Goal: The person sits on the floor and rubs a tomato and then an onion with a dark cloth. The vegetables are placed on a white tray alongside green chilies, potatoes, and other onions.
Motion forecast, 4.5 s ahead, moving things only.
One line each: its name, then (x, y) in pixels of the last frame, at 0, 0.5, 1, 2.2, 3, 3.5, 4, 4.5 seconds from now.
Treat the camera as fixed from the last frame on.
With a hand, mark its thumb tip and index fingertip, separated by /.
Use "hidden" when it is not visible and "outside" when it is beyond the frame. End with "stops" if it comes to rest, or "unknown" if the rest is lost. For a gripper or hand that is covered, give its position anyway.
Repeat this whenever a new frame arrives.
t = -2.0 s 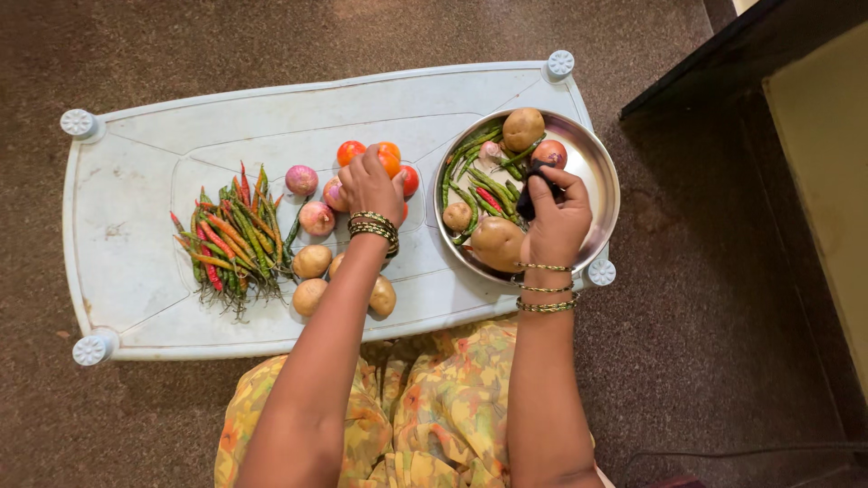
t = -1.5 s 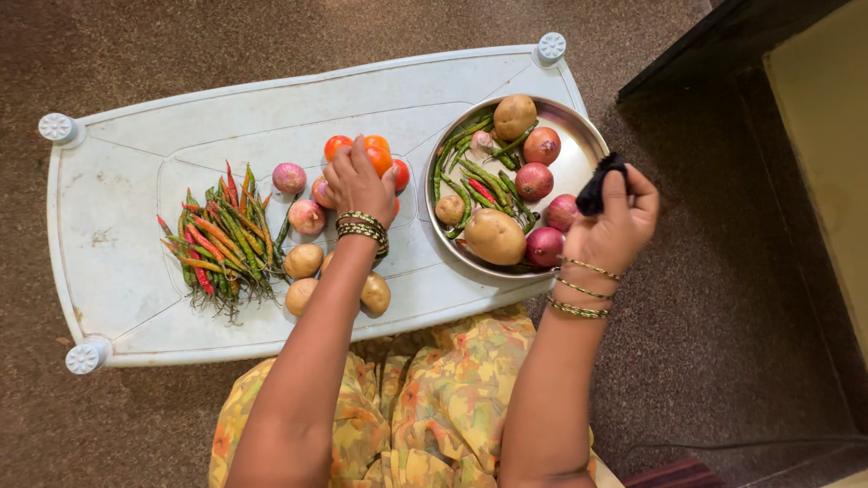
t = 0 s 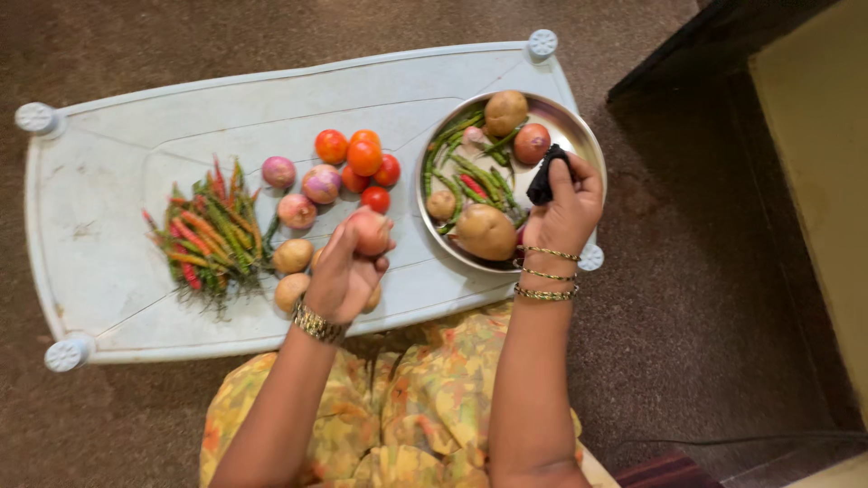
pinkish-red onion: (369, 232) (339, 244) (329, 241) (325, 232) (355, 249) (351, 257) (346, 245) (330, 234)
black cloth: (547, 175) (391, 226) (358, 234) (340, 232) (365, 230) (348, 224) (371, 235) (335, 229)
left hand: (349, 228)/(369, 213) (326, 234)/(339, 224) (321, 229)/(338, 221) (309, 228)/(332, 215) (364, 240)/(358, 224) (336, 234)/(355, 223) (344, 235)/(345, 223) (313, 229)/(340, 221)
right hand: (558, 163)/(568, 157) (388, 218)/(384, 209) (360, 236)/(357, 226) (346, 254)/(340, 243) (372, 227)/(363, 224) (352, 243)/(346, 234) (370, 221)/(361, 217) (336, 253)/(329, 242)

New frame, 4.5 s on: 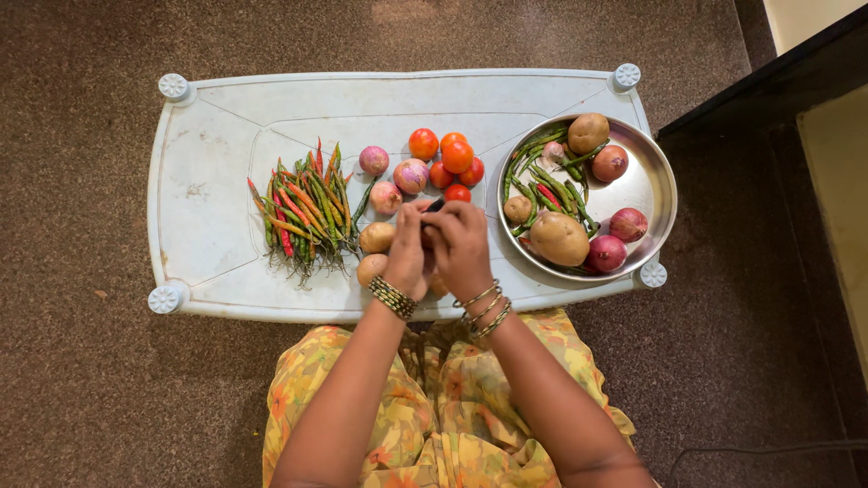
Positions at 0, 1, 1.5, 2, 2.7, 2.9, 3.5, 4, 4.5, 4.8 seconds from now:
pinkish-red onion: (425, 213) (413, 212) (445, 223) (419, 211) (445, 224) (433, 215) (439, 222) (432, 216) (431, 213) (454, 227)
black cloth: (435, 207) (420, 224) (466, 222) (445, 235) (462, 222) (452, 214) (457, 215) (456, 211) (450, 209) (462, 204)
left hand: (406, 207)/(426, 205) (388, 204)/(406, 203) (421, 211)/(441, 214) (389, 201)/(411, 191) (430, 211)/(441, 203) (418, 206)/(427, 196) (432, 211)/(436, 198) (418, 207)/(426, 202) (418, 205)/(430, 196) (441, 219)/(442, 208)
right hand: (431, 231)/(429, 219) (418, 244)/(422, 233) (465, 206)/(456, 204) (444, 228)/(445, 219) (465, 212)/(454, 201) (458, 215)/(452, 200) (461, 217)/(457, 205) (456, 220)/(455, 208) (453, 220)/(451, 210) (474, 205)/(465, 200)

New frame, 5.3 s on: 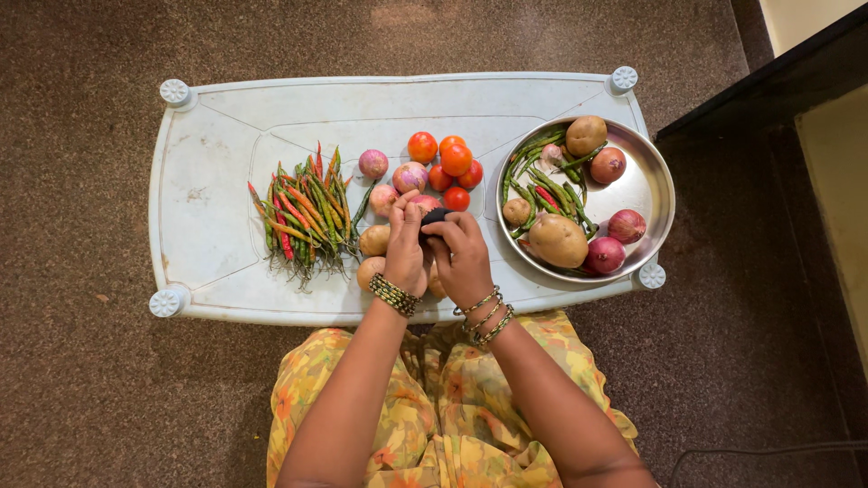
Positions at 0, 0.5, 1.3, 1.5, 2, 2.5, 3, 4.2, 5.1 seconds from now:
pinkish-red onion: (423, 209) (442, 227) (434, 234) (443, 240) (437, 231) (428, 234) (432, 234) (581, 479) outside
black cloth: (434, 218) (456, 213) (440, 211) (443, 209) (457, 234) (438, 210) (451, 241) outside outside
left hand: (406, 204)/(416, 192) (431, 214)/(441, 205) (414, 210)/(434, 206) (432, 226)/(443, 214) (431, 221)/(420, 215) (414, 214)/(427, 210) (421, 226)/(417, 207) outside outside
right hand: (432, 239)/(429, 229) (459, 220)/(454, 212) (442, 232)/(433, 217) (447, 226)/(442, 219) (460, 217)/(452, 215) (438, 234)/(432, 219) (455, 222)/(441, 223) outside/(575, 423) outside

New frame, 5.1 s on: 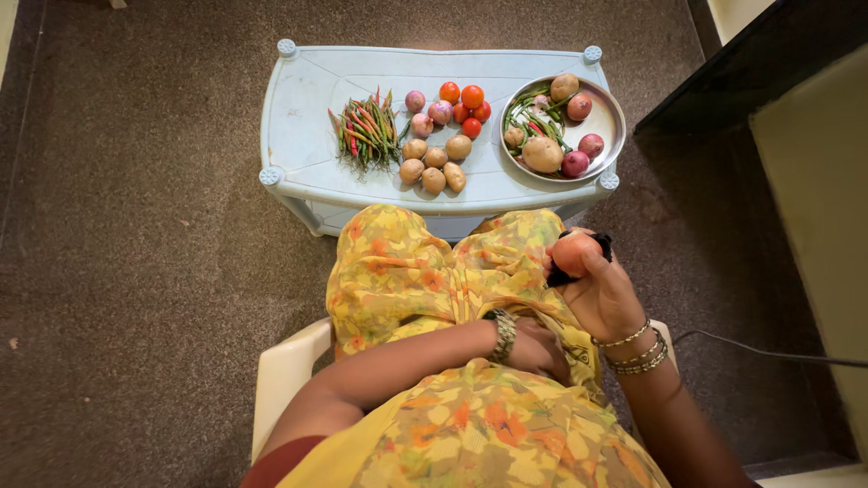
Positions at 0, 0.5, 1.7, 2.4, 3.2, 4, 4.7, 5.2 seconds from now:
pinkish-red onion: (575, 253) (560, 231) (460, 163) (450, 146) (439, 125) (449, 142) (466, 143) (442, 136)
black cloth: (580, 260) (561, 240) (494, 165) (451, 124) (451, 126) (459, 128) (470, 127) (450, 119)
left hand: (553, 389)/(564, 386) (503, 327)/(519, 318) (458, 157)/(455, 151) (441, 127)/(448, 125) (421, 118)/(433, 115) (444, 132)/(448, 132) (462, 134)/(466, 130) (441, 128)/(445, 129)
right hand: (590, 252)/(573, 234) (571, 226)/(558, 214) (498, 157)/(496, 152) (453, 131)/(451, 110) (452, 135)/(453, 111) (466, 129)/(456, 123) (476, 122)/(462, 118) (452, 128)/(452, 115)

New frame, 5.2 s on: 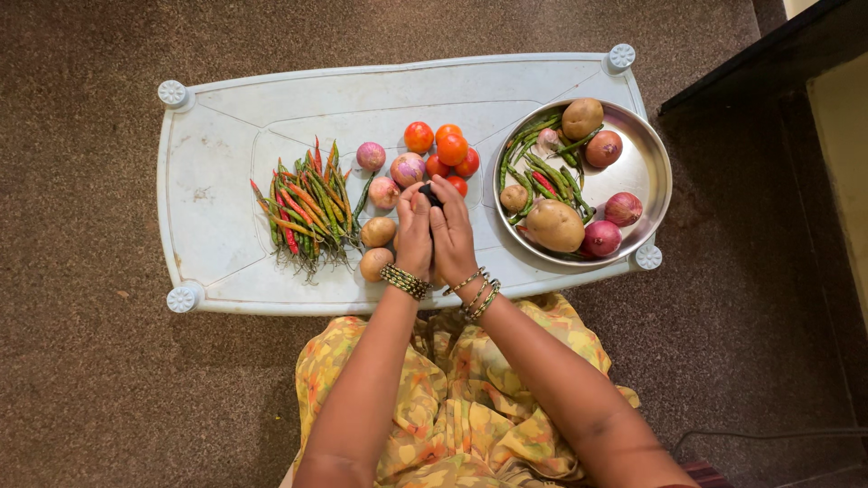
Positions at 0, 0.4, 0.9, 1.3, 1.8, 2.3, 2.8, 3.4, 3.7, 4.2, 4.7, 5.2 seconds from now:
pinkish-red onion: (422, 202) (424, 203) (423, 204) (419, 209) (424, 211) (440, 208) (436, 210) (426, 200) (434, 212) (431, 207) (418, 206) (436, 207)
black cloth: (431, 195) (476, 197) (470, 200) (480, 190) (481, 203) (481, 190) (455, 198) (429, 212) (439, 200) (446, 200) (430, 208) (457, 204)
left hand: (420, 196)/(425, 185) (403, 193)/(422, 181) (400, 190)/(418, 182) (400, 190)/(412, 187) (412, 195)/(419, 189) (442, 211)/(432, 191) (427, 200)/(429, 189) (405, 196)/(415, 183) (416, 196)/(427, 185) (423, 199)/(423, 185) (398, 197)/(410, 187) (419, 198)/(429, 188)
right hand: (435, 211)/(433, 186) (492, 177)/(466, 172) (473, 186)/(455, 180) (475, 186)/(466, 190) (505, 183)/(476, 176) (480, 186)/(483, 172) (456, 202)/(454, 195) (430, 225)/(433, 215) (446, 210)/(446, 201) (452, 204)/(451, 194) (437, 215)/(438, 207) (460, 195)/(458, 188)

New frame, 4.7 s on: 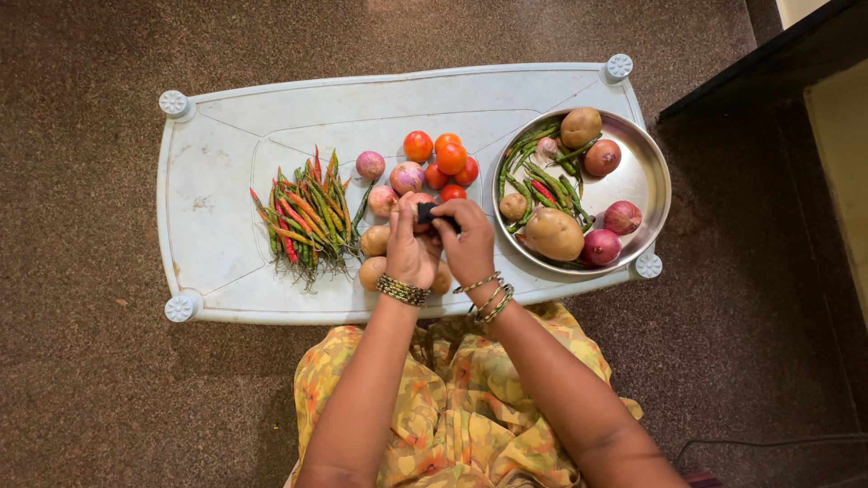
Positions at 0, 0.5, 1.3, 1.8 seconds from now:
pinkish-red onion: (419, 211) (437, 213) (448, 217) (417, 208)
black cloth: (431, 214) (457, 210) (459, 205) (420, 221)
left hand: (399, 203)/(411, 193) (420, 204)/(430, 194) (430, 208)/(441, 196) (392, 200)/(408, 188)
right hand: (438, 221)/(438, 213) (460, 201)/(459, 194) (466, 197)/(460, 192) (424, 234)/(417, 224)

